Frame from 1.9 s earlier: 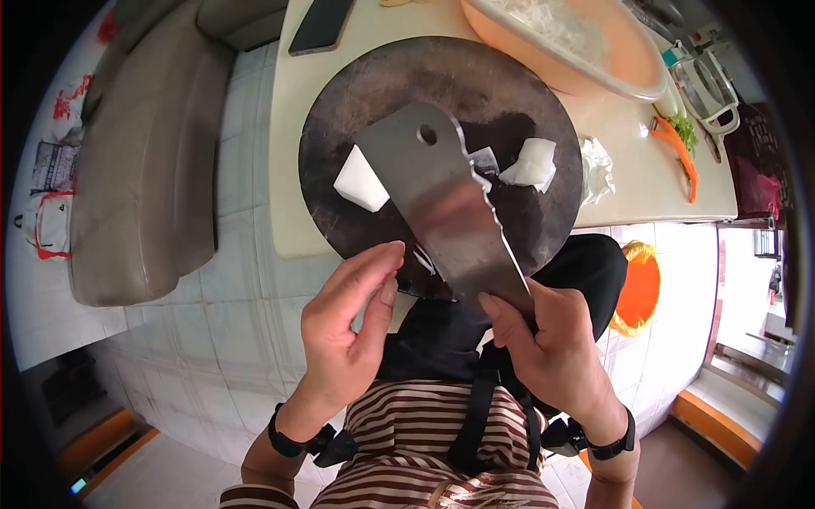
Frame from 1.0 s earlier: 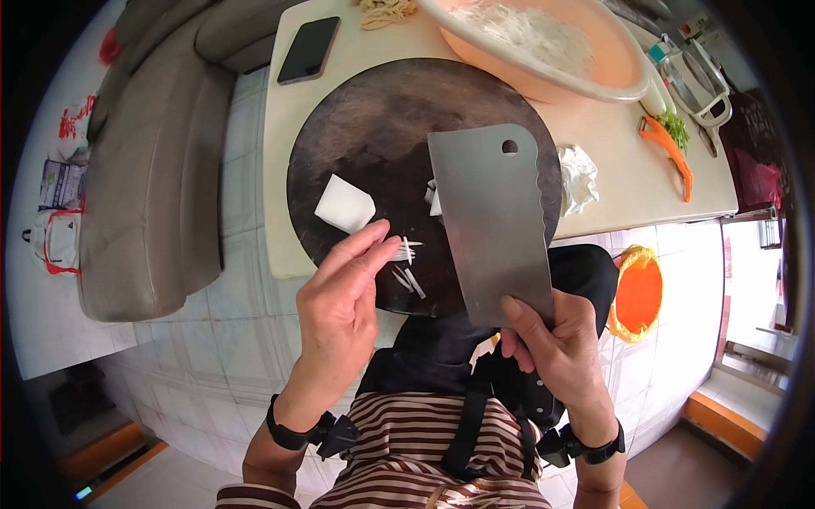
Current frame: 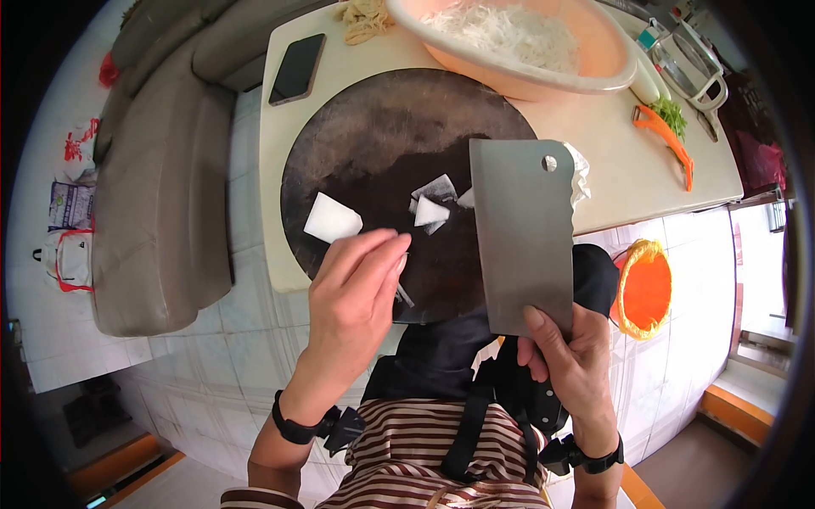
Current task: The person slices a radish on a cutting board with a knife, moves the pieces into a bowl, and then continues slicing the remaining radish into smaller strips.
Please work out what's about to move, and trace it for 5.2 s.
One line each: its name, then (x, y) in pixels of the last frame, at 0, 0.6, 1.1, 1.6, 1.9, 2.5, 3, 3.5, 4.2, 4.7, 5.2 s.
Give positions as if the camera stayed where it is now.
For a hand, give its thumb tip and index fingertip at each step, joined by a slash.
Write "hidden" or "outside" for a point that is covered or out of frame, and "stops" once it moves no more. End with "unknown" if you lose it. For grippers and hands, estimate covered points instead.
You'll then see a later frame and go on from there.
steel cleaver: (525, 235) (531, 250) (527, 258) (455, 309) (432, 343) (423, 314) (394, 320) (350, 293) (345, 285) (335, 291) (346, 297)
white radish wedge: (429, 211) (429, 211) (386, 214) (335, 219) (353, 296) (378, 297) (397, 298) (403, 297) (402, 286) (394, 293) (401, 301)
left hand: (398, 265)/(404, 242) (415, 220)/(435, 194) (435, 208)/(437, 193) (324, 230)/(322, 203) (338, 306)/(333, 289) (365, 314)/(362, 298) (365, 341)/(368, 329) (364, 340)/(367, 328) (368, 330)/(369, 320) (367, 335)/(370, 323) (363, 333)/(362, 323)
right hand: (531, 310)/(525, 340) (538, 324)/(531, 345) (536, 330)/(528, 350) (510, 370)/(519, 372) (522, 394)/(523, 389) (506, 376)/(501, 342) (497, 372)/(478, 327) (444, 345)/(443, 317) (435, 341)/(429, 318) (425, 345)/(419, 331) (436, 359)/(431, 344)

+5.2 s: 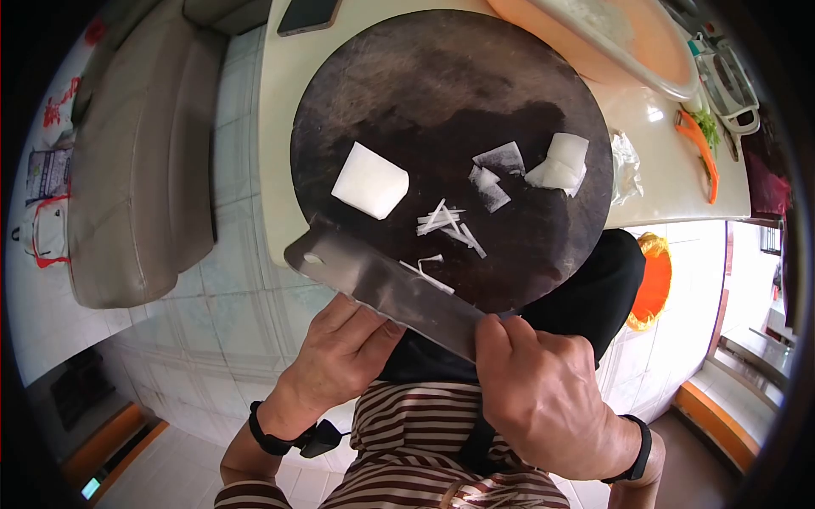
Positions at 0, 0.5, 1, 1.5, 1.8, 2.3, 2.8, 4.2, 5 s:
steel cleaver: (385, 285) (386, 287) (372, 251) (367, 271) (381, 285) (374, 265) (368, 255) (373, 251) (387, 246)
white radish wedge: (427, 279) (426, 281) (420, 261) (415, 270) (425, 281) (423, 271) (419, 268) (420, 267) (438, 268)
left hand: (397, 325)/(398, 314) (396, 328)/(406, 309) (391, 325)/(406, 302) (396, 325)/(403, 305) (397, 325)/(403, 308) (398, 323)/(407, 304) (394, 325)/(408, 304) (395, 322)/(410, 300) (391, 324)/(417, 296)
right hand: (495, 365)/(497, 350) (493, 367)/(489, 345) (472, 332)/(480, 327) (471, 344)/(480, 337) (478, 363)/(486, 350) (471, 347)/(477, 338) (460, 338)/(475, 338) (458, 330)/(479, 336) (474, 330)/(493, 338)

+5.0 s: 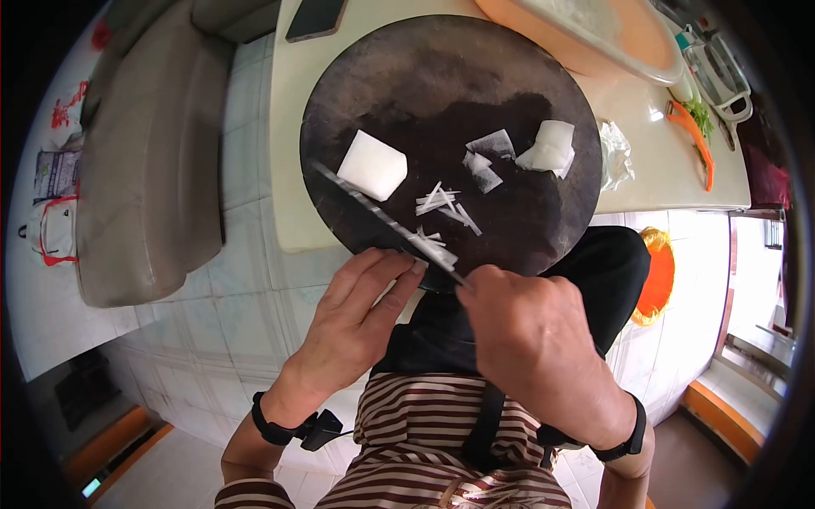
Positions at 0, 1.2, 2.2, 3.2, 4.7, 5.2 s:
steel cleaver: (386, 221) (517, 180) (620, 185) (624, 208) (616, 228) (513, 269)
white radish wedge: (436, 248) hidden (484, 200) stops
thin translucent radish slice: (486, 178) (486, 178) (486, 178) hidden (462, 234) (389, 228)
small triangular radish piece: (478, 163) (478, 163) (478, 163) hidden (484, 236) (441, 247)
left hand: (392, 303)/(416, 273) (417, 230)/(416, 180) (476, 169)/(495, 142) (485, 165)/(497, 161) (479, 237)/(482, 228) (386, 237)/(392, 221)
right hand: (470, 301)/(488, 308) (565, 283)/(567, 295) (629, 256)/(608, 276) (630, 272)/(613, 292) (620, 302)/(605, 321) (562, 354)/(570, 362)

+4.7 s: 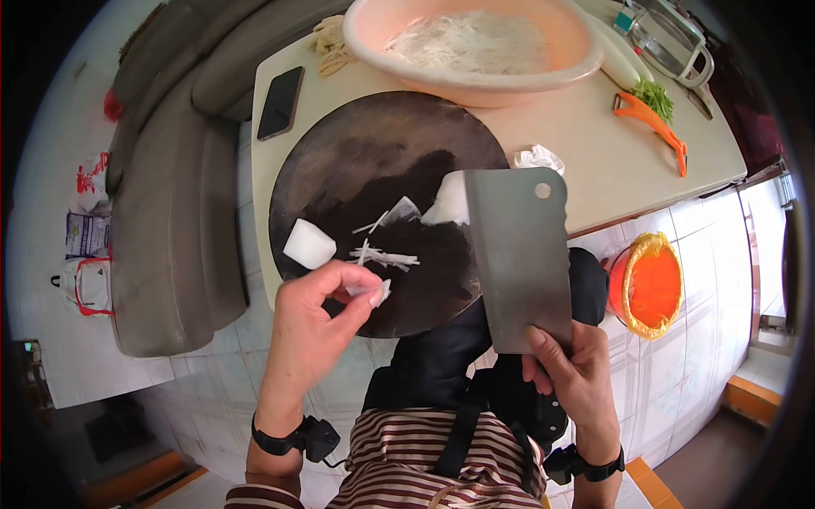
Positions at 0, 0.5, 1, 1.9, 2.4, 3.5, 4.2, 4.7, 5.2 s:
steel cleaver: (520, 258) (420, 313) (422, 324) (426, 334) (409, 344) (402, 338) (400, 336) (405, 323) (395, 323)
thin translucent radish slice: (365, 291) (328, 291) (324, 284) stops
small triangular radish piece: (383, 290) (363, 301) (363, 301) (367, 295) (374, 292) (377, 294) (378, 295) (381, 291) (374, 295)
left hand: (373, 292)/(374, 285) (322, 298)/(323, 286) (313, 303)/(311, 284) (366, 317)/(364, 304) (367, 330)/(366, 309) stops
right hand: (531, 331)/(523, 351) (471, 385)/(483, 392) (470, 395)/(472, 381) (479, 405)/(478, 378) (489, 416)/(478, 374) (485, 405)/(473, 373) (483, 405)/(481, 374) (488, 389)/(485, 372) (490, 384)/(483, 371)

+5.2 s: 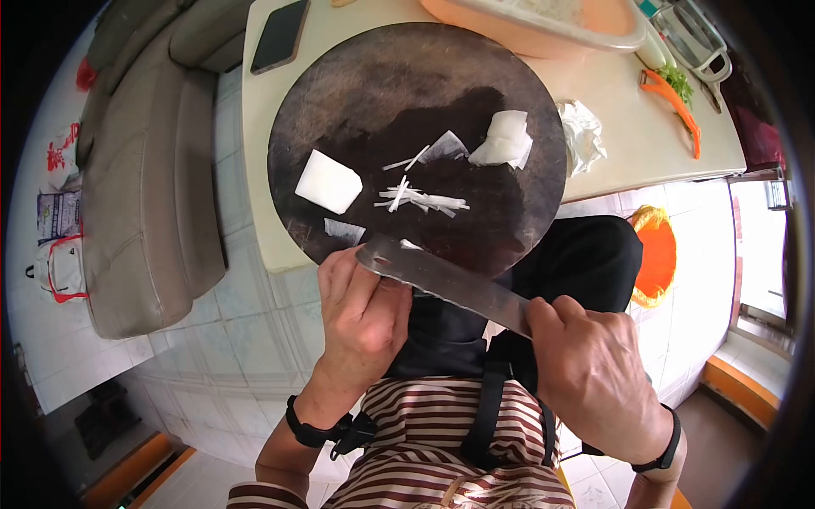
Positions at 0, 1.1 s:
steel cleaver: (442, 280) (474, 260)
small triangular radish piece: (410, 246) (432, 228)
right hand: (554, 348)/(552, 334) (571, 330)/(569, 320)

